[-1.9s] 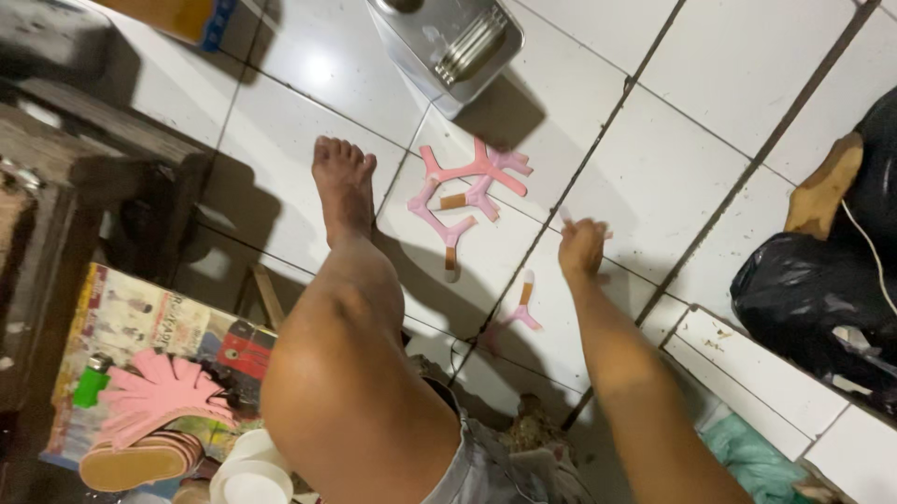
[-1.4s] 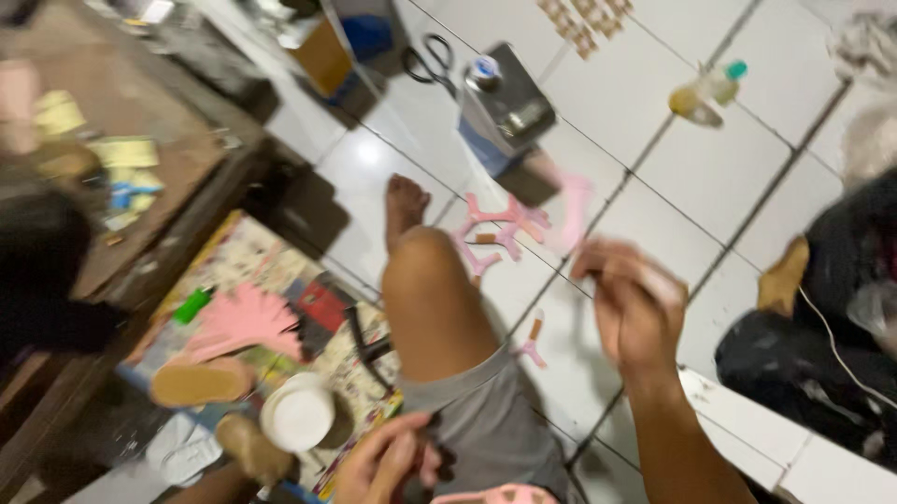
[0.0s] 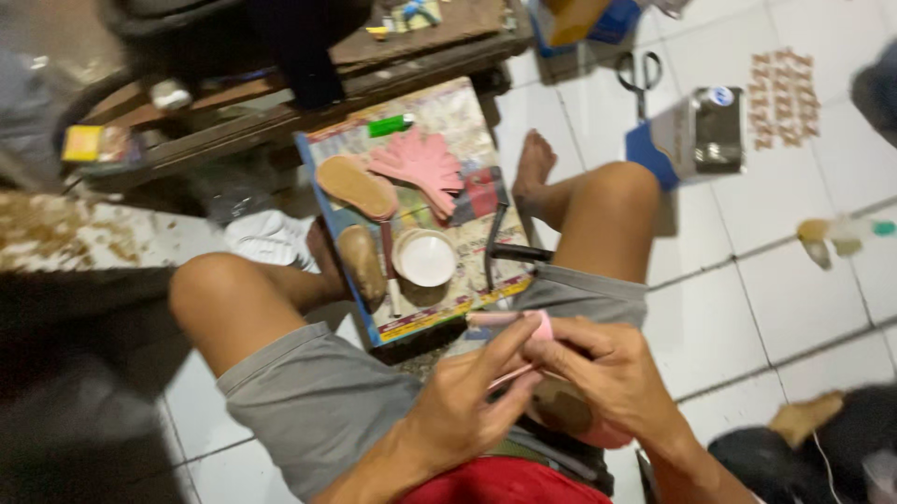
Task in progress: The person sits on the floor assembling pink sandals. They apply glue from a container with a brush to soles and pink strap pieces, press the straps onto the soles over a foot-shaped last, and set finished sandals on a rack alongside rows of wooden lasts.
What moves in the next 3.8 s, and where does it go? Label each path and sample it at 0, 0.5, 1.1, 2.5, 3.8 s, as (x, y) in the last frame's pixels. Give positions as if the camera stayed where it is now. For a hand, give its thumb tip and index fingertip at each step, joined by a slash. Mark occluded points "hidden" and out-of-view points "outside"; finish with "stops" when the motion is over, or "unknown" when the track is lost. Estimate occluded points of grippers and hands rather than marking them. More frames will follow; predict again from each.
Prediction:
pink heel strap: (533, 329) (605, 304) (454, 286) (440, 303) (456, 272)
pink sandal on a last: (580, 417) (519, 347) (414, 288) (404, 312) (431, 235)
left hand: (534, 378)/(517, 304) (514, 378)/(517, 318) (448, 328)/(433, 270) (421, 337)/(398, 288) (436, 297)/(413, 291)
right hand: (545, 348)/(537, 331) (609, 345)/(622, 318) (478, 343)/(475, 288) (455, 352)/(457, 304) (483, 278)/(475, 266)

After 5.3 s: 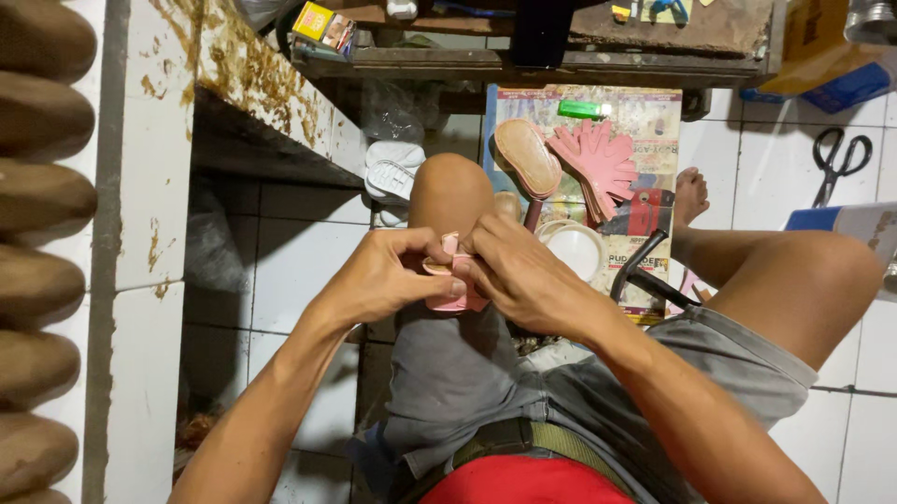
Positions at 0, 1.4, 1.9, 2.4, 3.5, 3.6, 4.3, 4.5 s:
pink heel strap: (455, 291) (516, 296) (516, 273) (509, 309) (480, 298) (483, 299) (481, 289) (481, 280)
pink sandal on a last: (451, 274) (527, 269) (521, 258) (510, 279) (472, 294) (477, 295) (493, 278) (508, 251)
left hand: (456, 286)/(446, 277) (467, 308)/(487, 311) (463, 293)/(526, 281) (462, 301)/(513, 306) (475, 319)/(463, 304) (480, 323)/(463, 310) (477, 317)/(464, 284) (507, 309)/(440, 271)
right hand: (459, 271)/(472, 259) (510, 219)/(504, 225) (491, 205)/(495, 226) (494, 243)/(529, 245) (504, 306)/(486, 280) (508, 317)/(486, 293) (524, 255)/(539, 194) (541, 268)/(521, 228)

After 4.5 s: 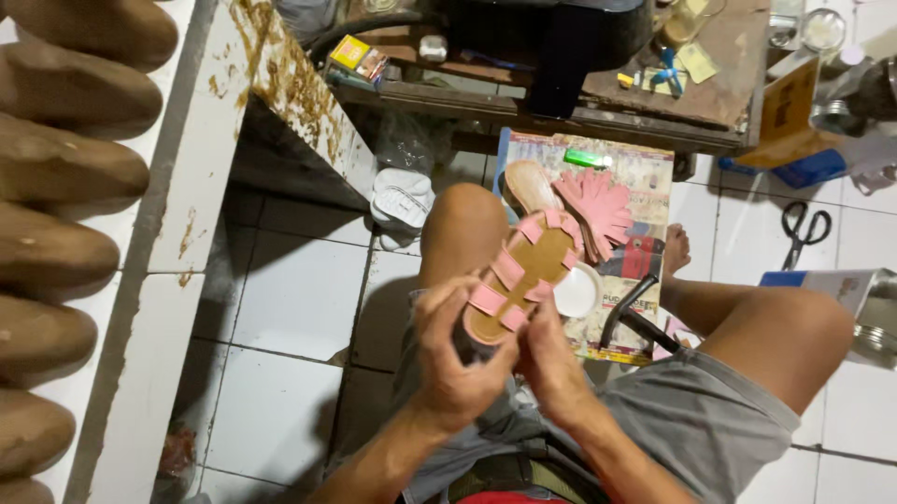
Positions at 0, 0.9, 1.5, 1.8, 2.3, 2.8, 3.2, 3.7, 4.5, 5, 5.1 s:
pink heel strap: (491, 302) (495, 309) (474, 299) (486, 308) (457, 303) (427, 297) (436, 295) (453, 297) (478, 299) (485, 311) (485, 310)
pink sandal on a last: (519, 277) (508, 260) (490, 261) (488, 269) (489, 275) (430, 259) (435, 264) (476, 253) (484, 266) (493, 266) (493, 264)
maroon metal pipe tool: hidden hidden hidden hidden hidden (525, 263) (513, 339) (499, 306) (536, 297) (493, 298) (500, 306)
left hand: (515, 333)/(460, 287) (500, 272)/(505, 225) (485, 250)/(498, 227) (489, 259)/(492, 250) (496, 286)/(495, 251) (389, 240)/(427, 207) (417, 228)/(437, 204) (473, 226)/(473, 201) (496, 230)/(496, 207) stops
right hand: (547, 296)/(527, 258) (531, 270)/(524, 222) (514, 242)/(500, 214) (507, 268)/(498, 224) (508, 273)/(504, 249) (507, 294)/(511, 277) (523, 368)/(524, 326) (520, 335)/(519, 293) (543, 313)/(536, 280) (538, 320)/(533, 287) (532, 327)/(525, 295)

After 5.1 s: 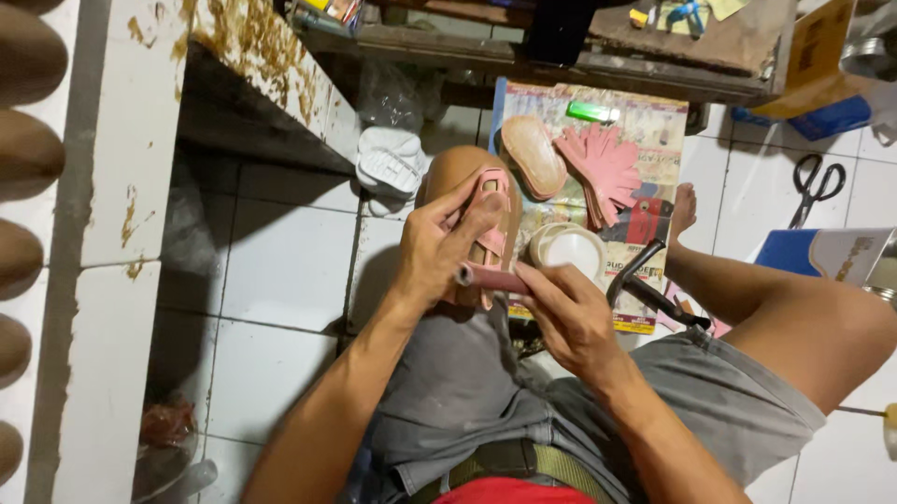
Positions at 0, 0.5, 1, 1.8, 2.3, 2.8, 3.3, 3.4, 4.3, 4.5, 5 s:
pink heel strap: (480, 285) (479, 280) (463, 274) (458, 313) (460, 316) (463, 311) hidden hidden hidden hidden hidden
pink sandal on a last: (488, 235) (485, 244) (470, 243) (475, 260) (478, 267) (469, 258) (491, 226) (496, 227) (463, 228) (481, 230) (491, 249)
maroon metal pipe tool: (496, 280) (508, 247) (512, 247) (533, 258) (497, 254) (527, 252) (555, 239) (525, 259) (506, 236) (523, 248) (516, 254)
left hand: (494, 202)/(490, 172) (487, 209)/(485, 175) (458, 194)/(487, 202) (496, 281)/(502, 209) (493, 288)/(504, 220) (499, 287)/(503, 203) (507, 267)/(516, 184) (508, 273)/(516, 189) (487, 275)/(497, 189) (492, 278)/(507, 188) (501, 283)/(521, 211)
right hand: (529, 301)/(522, 268) (539, 268)/(534, 234) (527, 268)/(523, 235) (545, 272)/(541, 240) (530, 273)/(525, 243) (532, 262)/(530, 234) (556, 253)/(552, 220) (553, 260)/(550, 228) (516, 251)/(514, 222) (541, 262)/(539, 235) (539, 268)/(536, 235)

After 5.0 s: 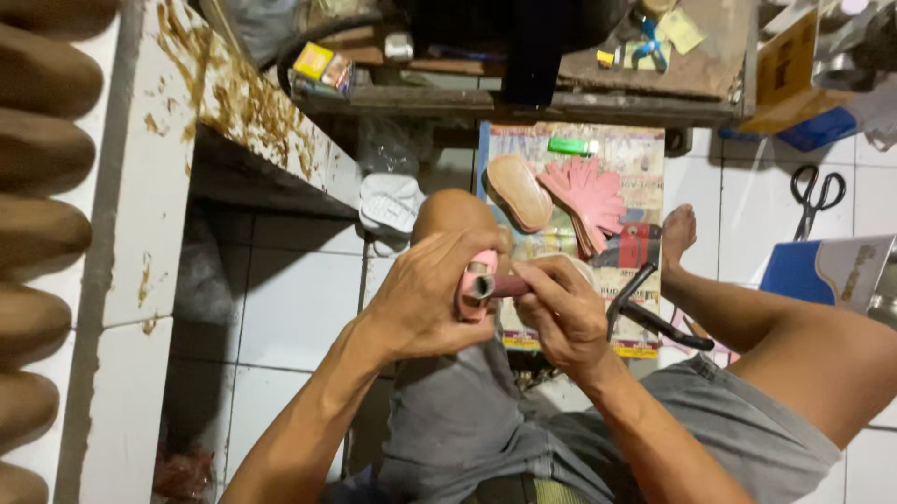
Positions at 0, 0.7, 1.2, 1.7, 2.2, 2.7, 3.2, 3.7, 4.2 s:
pink heel strap: hidden hidden hidden (472, 243) (458, 239) (468, 244) (440, 235) (451, 236) (452, 240)
pink sandal on a last: (476, 283) (483, 285) (470, 286) (486, 294) (475, 288) (486, 287) (457, 269) stops
maroon metal pipe tool: (505, 286) (504, 269) (528, 290) (530, 243) (548, 306) (501, 358) (528, 286) (511, 321) (489, 321)
left hand: (490, 315)/(500, 246) (499, 312)/(508, 240) (493, 320)/(500, 243) (463, 254)/(487, 233) (468, 250)/(482, 240) (472, 250)/(492, 238) (445, 244)/(429, 214) (459, 240)/(435, 212) (457, 243)/(441, 212)
right hand: (529, 298)/(522, 267) (534, 295)/(530, 264) (537, 296)/(535, 270) (544, 278)/(545, 247) (561, 325)/(553, 299) (552, 345)/(543, 320) (543, 312)/(537, 281) (540, 320)/(528, 292) (522, 326)/(511, 300)

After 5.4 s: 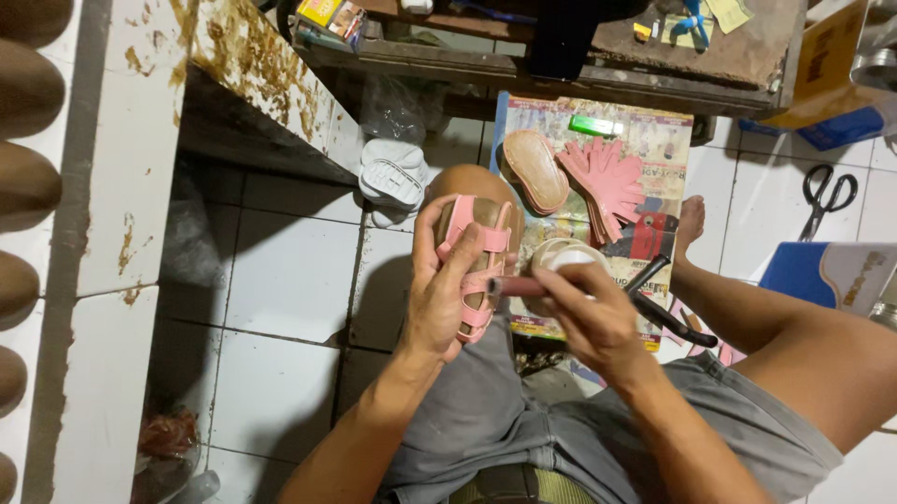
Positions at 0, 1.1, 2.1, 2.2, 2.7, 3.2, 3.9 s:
pink heel strap: (468, 234) (477, 238) (470, 244) (506, 245) (593, 198) (664, 160) (664, 160)
pink sandal on a last: (474, 266) (480, 272) (471, 272) (500, 272) (648, 131) (660, 151) (660, 151)
maroon metal pipe tool: (523, 286) (523, 262) (590, 274) (650, 264) (734, 270) (643, 249) (648, 234)
tan insole with pink edge: (534, 169) (534, 169) (534, 169) (534, 169) (534, 169) (534, 169) (510, 142)
left hand: (470, 231)/(461, 200) (469, 234)/(470, 207) (478, 245)/(473, 211) (519, 255)/(516, 214) (677, 200)/(703, 190) (565, 133)/(553, 93) (514, 108)/(511, 103)
right hand: (547, 293)/(539, 266) (549, 274)/(546, 243) (591, 289)/(594, 263) (643, 296)/(644, 270) (696, 288)/(678, 272) (607, 244)/(613, 250) (472, 274)/(498, 238)

